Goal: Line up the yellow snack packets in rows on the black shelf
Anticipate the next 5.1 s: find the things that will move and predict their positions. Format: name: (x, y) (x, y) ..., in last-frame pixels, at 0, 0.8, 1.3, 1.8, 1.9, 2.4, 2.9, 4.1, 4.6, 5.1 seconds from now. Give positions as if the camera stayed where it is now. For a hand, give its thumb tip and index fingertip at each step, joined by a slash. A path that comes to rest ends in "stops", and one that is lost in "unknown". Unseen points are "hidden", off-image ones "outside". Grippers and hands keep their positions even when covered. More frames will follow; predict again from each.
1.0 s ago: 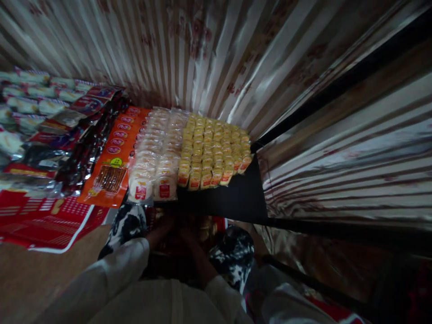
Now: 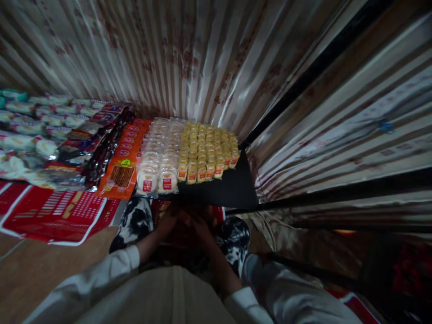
yellow snack packet with red label: (184, 217) (196, 214) (207, 205) (236, 188) (238, 183) (229, 166) stops
left hand: (178, 215)/(180, 205) (191, 210)/(189, 207) (203, 203)/(206, 196) (228, 191)/(234, 179) (230, 192)/(236, 181) (229, 192)/(231, 184) (225, 191)/(231, 182) unknown
right hand: (189, 217)/(187, 212) (204, 216)/(200, 212) (215, 214)/(210, 206) (236, 193)/(237, 186) (238, 187)/(238, 180) (232, 170)/(232, 166) (230, 170)/(231, 168) (173, 229)/(168, 224) (173, 229)/(168, 226) (177, 224)/(172, 221)

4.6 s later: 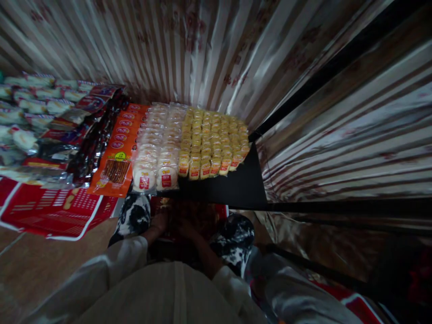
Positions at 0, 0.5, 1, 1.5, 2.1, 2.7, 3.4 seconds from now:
yellow snack packet with red label: hidden hidden (176, 214) (184, 217) (192, 191) (183, 177) (182, 176)
left hand: (166, 221)/(167, 222) (165, 219)/(166, 216) (173, 221)/(175, 211) (182, 230)/(184, 216) (177, 209)/(181, 201) (180, 202)/(187, 188) (179, 200)/(187, 186)
right hand: (174, 225)/(168, 221) (178, 220)/(173, 216) (181, 216)/(179, 211) (187, 227)/(184, 221) (197, 200)/(197, 190) (189, 183)/(190, 177) (189, 180)/(187, 181)

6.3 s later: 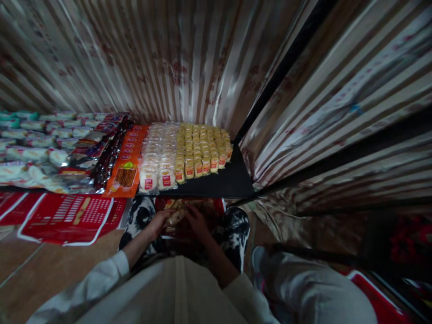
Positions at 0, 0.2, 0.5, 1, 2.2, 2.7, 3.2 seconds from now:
yellow snack packet with red label: (176, 217) (177, 216) (179, 215) (182, 212) (194, 183) (191, 175) (190, 175)
right hand: (185, 212)/(184, 205) (187, 211)/(186, 205) (189, 210)/(187, 208) (191, 209)/(186, 213) (195, 186)/(195, 181) (194, 177)/(195, 171) (193, 178)/(196, 175)

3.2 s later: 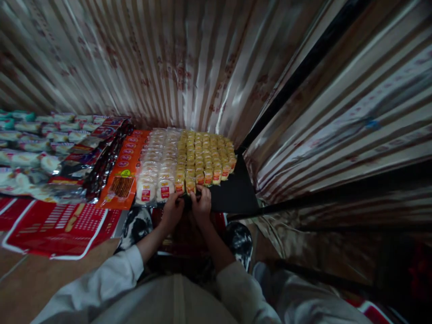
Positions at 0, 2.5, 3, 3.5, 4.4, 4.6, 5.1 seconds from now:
yellow snack packet with red label: hidden (183, 224) (191, 230) (197, 227) (237, 186) (241, 175) (235, 168)
left hand: (180, 200)/(184, 194) (176, 225)/(178, 212) unknown
right hand: (193, 191)/(196, 187) (197, 235)/(191, 223) (203, 220)/(199, 221) (211, 220)/(205, 222) (236, 191)/(241, 184) (240, 180)/(245, 175) (235, 171)/(238, 167)

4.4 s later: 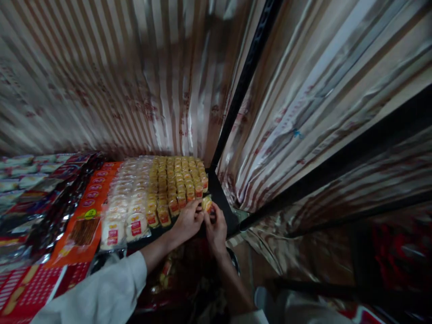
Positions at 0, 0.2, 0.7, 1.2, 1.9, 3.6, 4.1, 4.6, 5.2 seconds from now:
yellow snack packet with red label: (208, 205) (212, 193) (207, 186) (206, 186) (207, 190) stops
yellow snack packet with red label: hidden hidden hidden hidden hidden hidden (157, 262) (165, 260) (194, 192)
right hand: (207, 212)/(211, 203) (210, 199)/(215, 192) (206, 190)/(209, 185) (207, 190)/(207, 187) (171, 259)/(167, 259) unknown

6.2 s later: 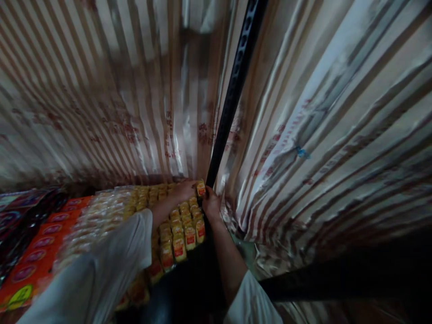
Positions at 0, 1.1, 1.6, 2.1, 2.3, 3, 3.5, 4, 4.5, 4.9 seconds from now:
yellow snack packet with red label: (200, 189) (198, 191) (197, 190) (196, 194) (196, 194) (203, 192) (200, 195) (200, 196) stops
left hand: (197, 190)/(202, 186) (193, 192)/(197, 192) (193, 193)/(198, 186) (195, 210)/(201, 207) (195, 212)/(202, 210) (197, 192)/(204, 187) (195, 195)/(200, 192) (196, 198)/(201, 193) (196, 198)/(201, 191) (193, 200)/(199, 197)
right hand: (205, 195)/(203, 186) (202, 196)/(198, 195) (202, 199)/(197, 200) (200, 232)/(206, 219) (201, 236)/(205, 224) (203, 195)/(207, 194) (203, 199)/(201, 199) (202, 204)/(198, 202) (208, 204)/(203, 202) (205, 215)/(204, 209)

